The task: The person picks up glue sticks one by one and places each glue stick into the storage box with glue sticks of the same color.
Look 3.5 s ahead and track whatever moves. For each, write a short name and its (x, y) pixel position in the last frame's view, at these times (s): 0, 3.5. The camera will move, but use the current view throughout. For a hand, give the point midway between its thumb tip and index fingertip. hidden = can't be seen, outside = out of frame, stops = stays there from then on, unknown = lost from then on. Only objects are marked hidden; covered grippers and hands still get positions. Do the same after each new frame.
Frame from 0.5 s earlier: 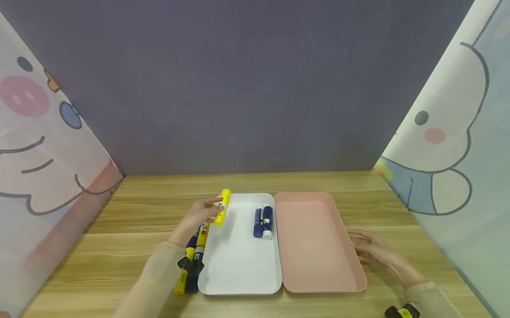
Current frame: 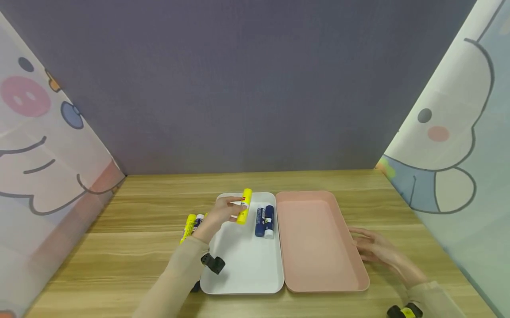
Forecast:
yellow glue stick: (245, 206) (298, 222)
left hand: (243, 206) (299, 220)

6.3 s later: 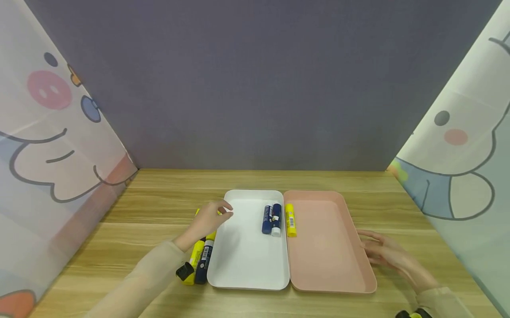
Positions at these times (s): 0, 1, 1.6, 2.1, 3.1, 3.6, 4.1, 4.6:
yellow glue stick: (197, 214) (197, 214) (197, 214) (196, 224) (197, 224) (198, 224) (198, 222) (198, 220)
left hand: (230, 215) (203, 217) (194, 220) (192, 223) (191, 227) (191, 227) (191, 225) (191, 222)

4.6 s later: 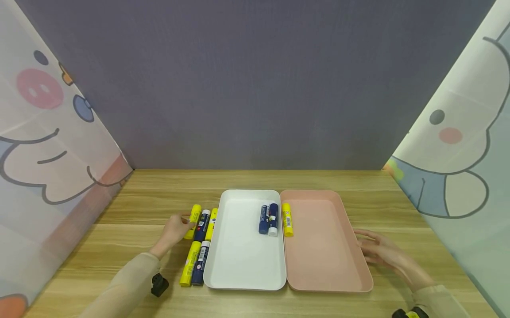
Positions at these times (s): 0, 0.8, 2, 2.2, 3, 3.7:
yellow glue stick: (193, 222) (201, 213) (228, 204) (233, 203) (257, 202) (279, 208)
left hand: (187, 223) (195, 213) (225, 204) (231, 203) (255, 202) (280, 208)

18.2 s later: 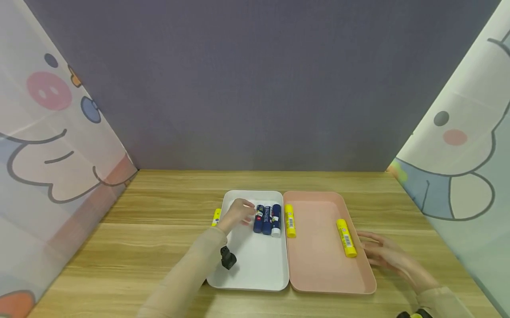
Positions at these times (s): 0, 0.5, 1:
left hand: (254, 213) (251, 209) (240, 205)

